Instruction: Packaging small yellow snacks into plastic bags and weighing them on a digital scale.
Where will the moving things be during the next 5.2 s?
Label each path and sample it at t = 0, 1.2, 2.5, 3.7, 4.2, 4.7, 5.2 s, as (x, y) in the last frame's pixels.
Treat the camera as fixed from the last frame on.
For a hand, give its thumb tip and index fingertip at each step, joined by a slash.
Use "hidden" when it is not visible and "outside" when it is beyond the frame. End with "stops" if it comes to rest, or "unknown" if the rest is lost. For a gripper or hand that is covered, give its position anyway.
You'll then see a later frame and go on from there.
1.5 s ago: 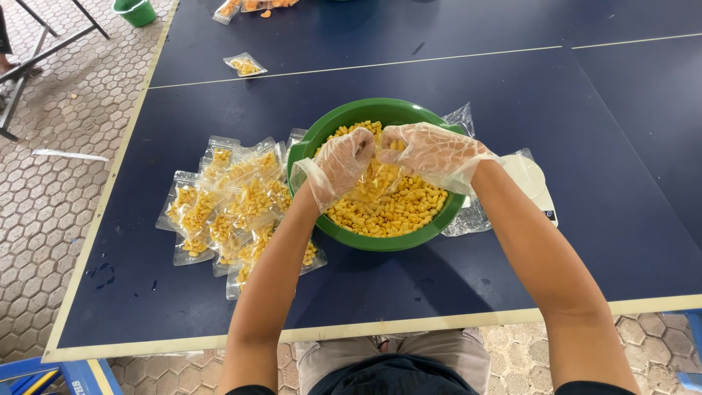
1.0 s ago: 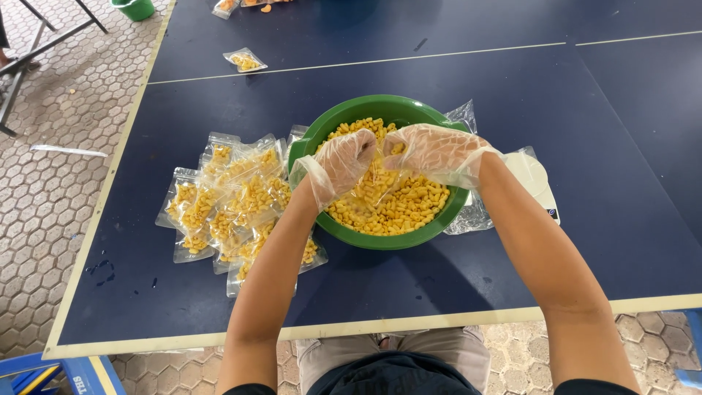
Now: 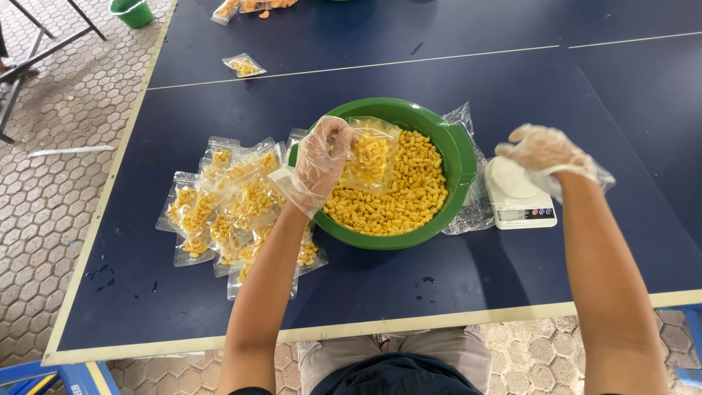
clear zip bag of yellow snacks: (370, 155) (430, 168) (520, 169) (517, 171) (520, 159) (519, 177) (531, 168)
left hand: (345, 130)/(350, 138) (410, 135)/(411, 145) (441, 172)/(441, 172) (408, 169)/(406, 169) (401, 163)/(398, 163) stops
right hand: (498, 148)/(512, 138) (492, 139)/(481, 131) (536, 129)/(543, 135) (508, 134)/(526, 126) (517, 107)/(511, 108) (479, 134)/(471, 127) (506, 110)/(488, 120)

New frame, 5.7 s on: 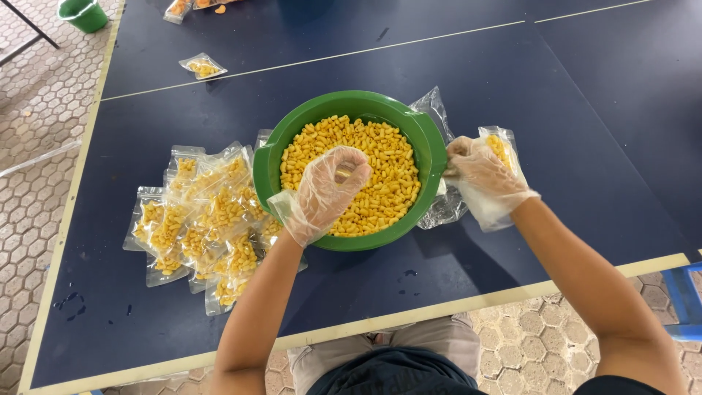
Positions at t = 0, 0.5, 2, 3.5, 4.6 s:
clear zip bag of yellow snacks: (497, 149) (497, 149) (392, 144) (355, 185) (347, 177)
left hand: (370, 167)/(367, 164) (369, 165)/(367, 162) (416, 177)/(365, 117) (358, 202)/(350, 168) (354, 189)/(345, 155)
right hand: (447, 157)/(440, 157) (497, 122)/(518, 108) (423, 95)/(413, 102) (367, 194)/(356, 183) (353, 175)/(344, 166)

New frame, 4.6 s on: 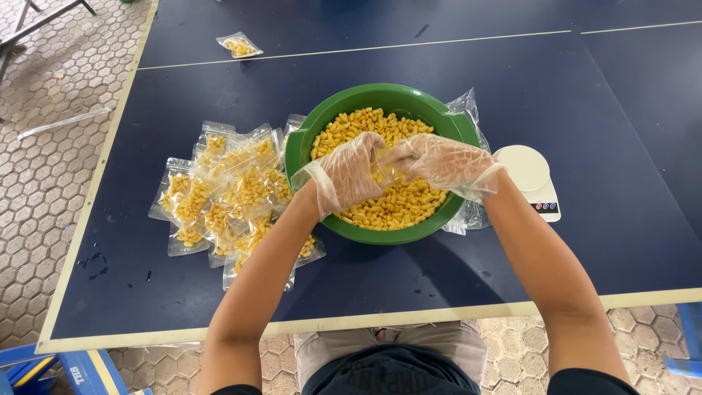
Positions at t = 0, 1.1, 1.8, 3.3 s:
left hand: (386, 184)/(380, 149) (391, 192)/(392, 163) (389, 192)/(389, 161) (389, 182)/(381, 151)
right hand: (389, 169)/(380, 160) (405, 180)/(400, 176) (404, 170)/(395, 165) (386, 154)/(382, 154)

